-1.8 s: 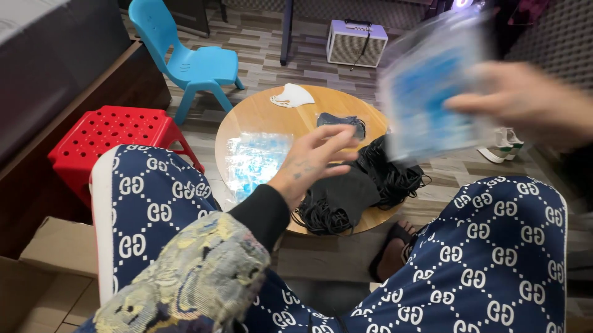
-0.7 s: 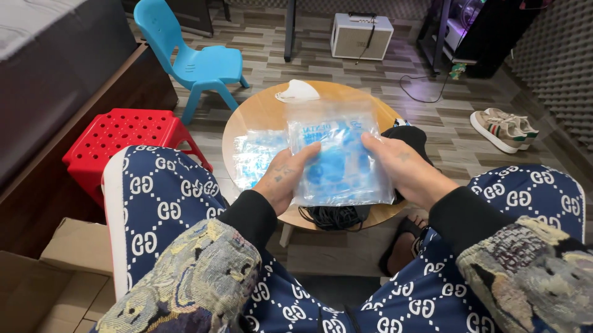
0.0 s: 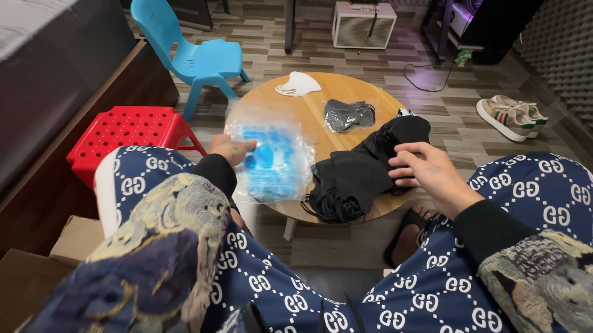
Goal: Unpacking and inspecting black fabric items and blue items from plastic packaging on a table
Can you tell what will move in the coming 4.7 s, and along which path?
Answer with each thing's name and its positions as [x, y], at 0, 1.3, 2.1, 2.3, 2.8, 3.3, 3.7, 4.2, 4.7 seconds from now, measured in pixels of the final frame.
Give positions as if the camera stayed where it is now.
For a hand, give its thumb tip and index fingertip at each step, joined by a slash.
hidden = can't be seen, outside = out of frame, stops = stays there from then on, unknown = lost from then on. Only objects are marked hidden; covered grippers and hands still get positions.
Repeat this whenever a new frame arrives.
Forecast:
bunch of clear plastic bags with blue print: [267, 157] [271, 172] stops
stack of black face masks: hidden [344, 176] [365, 171] [349, 182] [319, 183] [323, 184] [322, 183] [315, 170] [333, 189]
black face mask: hidden hidden hidden hidden [355, 174] [355, 174] [359, 174] [339, 197] [342, 188]
left hand: [253, 143]/[232, 140] [315, 179]/[302, 165] [336, 167]/[323, 163] [357, 170]/[341, 169] [320, 171]/[313, 179] [322, 174]/[314, 179] [323, 170]/[315, 175] [317, 162]/[314, 172] [336, 156]/[335, 174]
right hand: [397, 152]/[395, 149] [364, 183]/[370, 154] [379, 155]/[376, 149] [358, 165]/[352, 159] [364, 182]/[369, 164] [368, 184]/[377, 160] [377, 164]/[381, 158] [352, 176]/[346, 173] [350, 171]/[351, 168]

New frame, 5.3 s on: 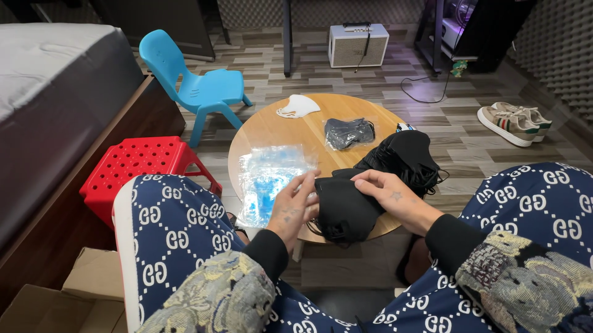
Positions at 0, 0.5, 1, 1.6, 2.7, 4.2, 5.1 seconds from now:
stack of black face masks: [345, 207] [350, 211] [345, 208] [332, 204] [329, 202] [347, 209] [342, 208]
black face mask: hidden hidden hidden [361, 187] [381, 178] [347, 205] hidden
left hand: [317, 175]/[321, 175] [322, 178]/[327, 179] [343, 195]/[344, 203] [323, 192]/[320, 195] [322, 190]/[317, 194] [324, 174]/[324, 177] [341, 197]/[337, 207]
right hand: [356, 183]/[351, 182] [354, 184]/[348, 188] [350, 182]/[345, 186] [371, 205]/[375, 178] [400, 161]/[394, 157] [357, 183]/[351, 190] [350, 184]/[345, 190]

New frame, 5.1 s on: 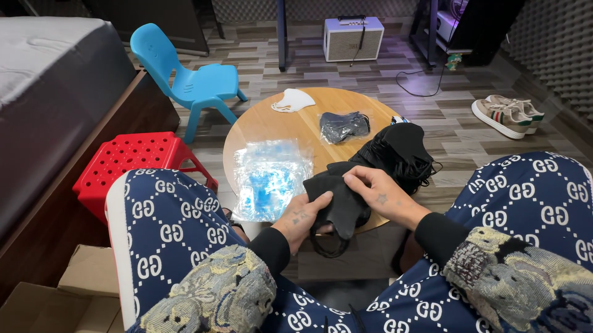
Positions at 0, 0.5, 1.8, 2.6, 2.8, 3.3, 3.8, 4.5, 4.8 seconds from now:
stack of black face masks: [337, 201] [326, 199] [324, 199] [336, 201] [339, 203] [344, 199] [342, 203] [322, 199] [321, 201]
black face mask: hidden [355, 180] [339, 200] [341, 199] hidden hidden hidden hidden hidden
left hand: [336, 190]/[333, 199] [321, 185]/[317, 192] [326, 177]/[322, 186] [330, 176]/[331, 186] [331, 179]/[331, 187] [313, 168]/[319, 165] [333, 174]/[337, 183] [312, 188]/[307, 197] [315, 189]/[310, 197]
right hand: [346, 177]/[340, 183] [365, 196]/[369, 172] [354, 184]/[351, 182] [349, 181]/[348, 173] [348, 179]/[342, 179] [353, 175]/[343, 178] [350, 177]/[343, 179] [363, 196]/[369, 171] [364, 197]/[371, 168]

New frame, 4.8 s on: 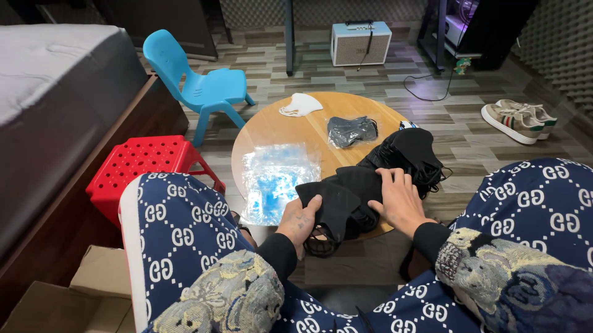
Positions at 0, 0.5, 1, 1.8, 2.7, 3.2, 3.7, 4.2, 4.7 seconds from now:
stack of black face masks: [330, 206] [331, 206] [322, 195] [340, 207] [349, 203] [341, 206] [325, 201] [332, 192] [333, 189]
black face mask: [362, 185] [366, 184] [389, 183] [348, 206] hidden hidden hidden hidden hidden
left hand: [323, 195]/[318, 202] [322, 195]/[317, 202] [316, 183]/[310, 193] [342, 182]/[346, 199] [321, 173]/[327, 170] [341, 196]/[341, 207] [324, 185]/[320, 195] [322, 183]/[329, 185] [322, 183]/[330, 187]
right hand: [373, 203]/[379, 173] [381, 184]/[387, 176] [400, 165]/[397, 166] [357, 191]/[358, 182] [360, 181]/[352, 190] [352, 187]/[347, 189] [420, 120]/[421, 121] [406, 109]/[414, 109] [402, 103]/[410, 109]

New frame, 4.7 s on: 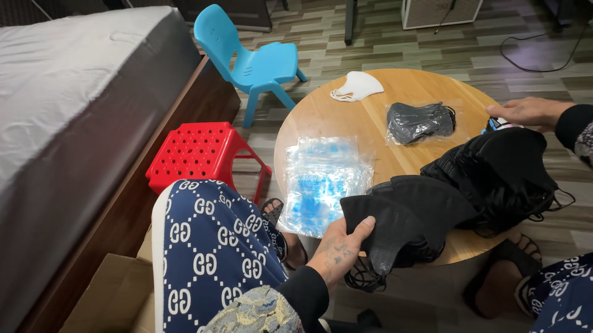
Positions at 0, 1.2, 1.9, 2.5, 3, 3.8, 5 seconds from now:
stack of black face masks: [385, 226] [379, 231] [372, 225] [369, 231] [368, 233] [379, 241] [395, 251]
black face mask: [435, 202] [435, 202] [435, 202] [435, 202] [418, 221] [424, 302] [407, 278]
left hand: [371, 218]/[379, 219] [365, 222]/[372, 221] [365, 216]/[370, 218] [366, 217]/[353, 214] [360, 222]/[349, 216] [395, 234]/[387, 232] [397, 230]/[390, 225]
right hand: [485, 105]/[494, 110] [467, 117]/[476, 122] [477, 89]/[478, 86] [417, 226]/[419, 193] [431, 213]/[437, 194] [418, 244]/[409, 233] [414, 216]/[406, 217]

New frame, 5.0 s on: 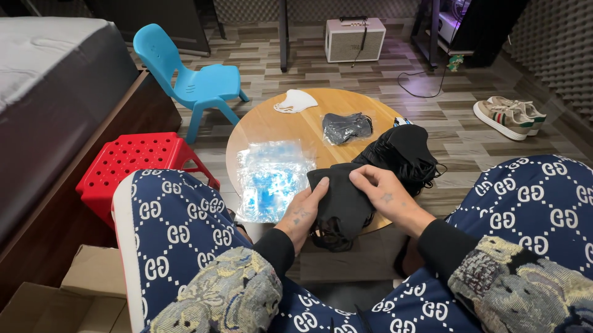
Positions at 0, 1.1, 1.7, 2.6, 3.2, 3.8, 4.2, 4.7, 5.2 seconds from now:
stack of black face masks: [339, 202] [335, 203] [327, 205] [319, 194] [333, 205] [342, 206] stops
black face mask: hidden hidden [353, 182] [389, 176] [348, 201] [344, 201] hidden hidden hidden
left hand: [335, 173]/[334, 182] [336, 187]/[335, 200] [321, 190]/[314, 196] [318, 180]/[310, 187] [338, 184]/[340, 195] [335, 165]/[334, 184] [338, 176]/[336, 184] [317, 171]/[324, 168] [334, 179]/[339, 190]
right hand: [351, 175]/[347, 179] [348, 172]/[343, 180] [360, 200]/[360, 172] [398, 158]/[396, 158] [351, 187]/[354, 182] [346, 181]/[349, 175] [353, 175]/[349, 180] [348, 176]/[340, 189] [347, 172]/[343, 184]

